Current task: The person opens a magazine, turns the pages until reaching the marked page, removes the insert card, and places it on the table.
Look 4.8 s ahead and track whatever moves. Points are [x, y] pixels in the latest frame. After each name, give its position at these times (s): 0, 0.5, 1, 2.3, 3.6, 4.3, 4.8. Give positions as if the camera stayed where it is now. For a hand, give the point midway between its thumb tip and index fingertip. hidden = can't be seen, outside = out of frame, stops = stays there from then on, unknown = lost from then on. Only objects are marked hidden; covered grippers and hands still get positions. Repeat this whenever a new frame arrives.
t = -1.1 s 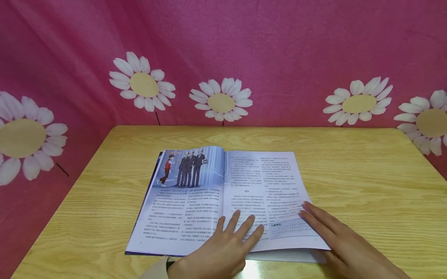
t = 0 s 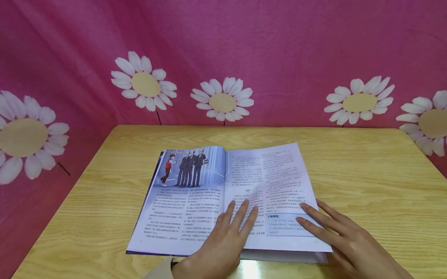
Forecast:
left hand: [248, 222] [250, 220] [244, 217] [192, 212] [186, 225] [243, 239] [249, 243]
right hand: [306, 228] [301, 226] [304, 226] [302, 231] [302, 231] [301, 235] [296, 237]

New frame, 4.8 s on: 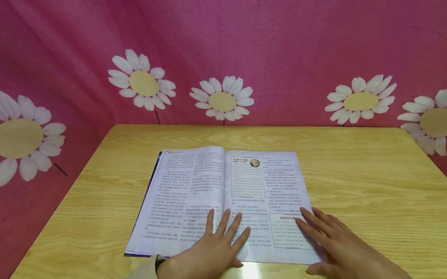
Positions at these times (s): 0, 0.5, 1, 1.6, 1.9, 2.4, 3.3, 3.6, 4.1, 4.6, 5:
left hand: [250, 244] [249, 244] [249, 245] [266, 250] [259, 238] [253, 228] [252, 221] [257, 229] [261, 227] [256, 224] [253, 218]
right hand: [298, 238] [293, 240] [292, 238] [293, 240] [300, 234] [297, 233] [308, 221] [310, 223] [305, 223] [300, 224] [301, 229]

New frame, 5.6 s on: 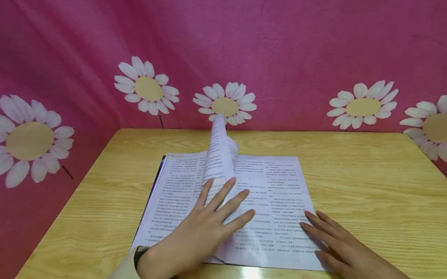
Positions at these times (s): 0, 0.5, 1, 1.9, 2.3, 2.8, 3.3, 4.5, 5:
left hand: [241, 217] [209, 222] [201, 227] [228, 223] [228, 224] unknown

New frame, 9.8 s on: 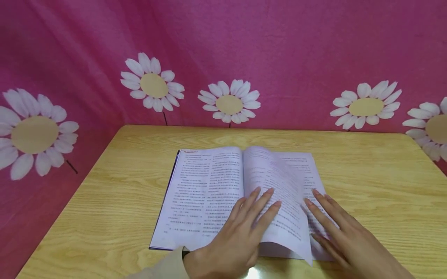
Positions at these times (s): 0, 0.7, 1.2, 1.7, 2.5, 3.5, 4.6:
left hand: [268, 217] [244, 202] [216, 207] [199, 212] [194, 216] [209, 217] [272, 239]
right hand: [306, 217] [309, 232] stops

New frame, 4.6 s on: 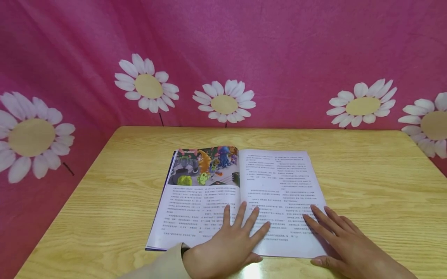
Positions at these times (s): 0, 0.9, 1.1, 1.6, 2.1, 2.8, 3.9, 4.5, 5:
left hand: [268, 238] [268, 240] [268, 239] [268, 244] [264, 234] [263, 236] [258, 207] [261, 206] [229, 206]
right hand: [305, 233] [304, 233] [304, 234] [303, 234] [302, 232] [315, 225] [320, 206] [313, 220] [309, 227]

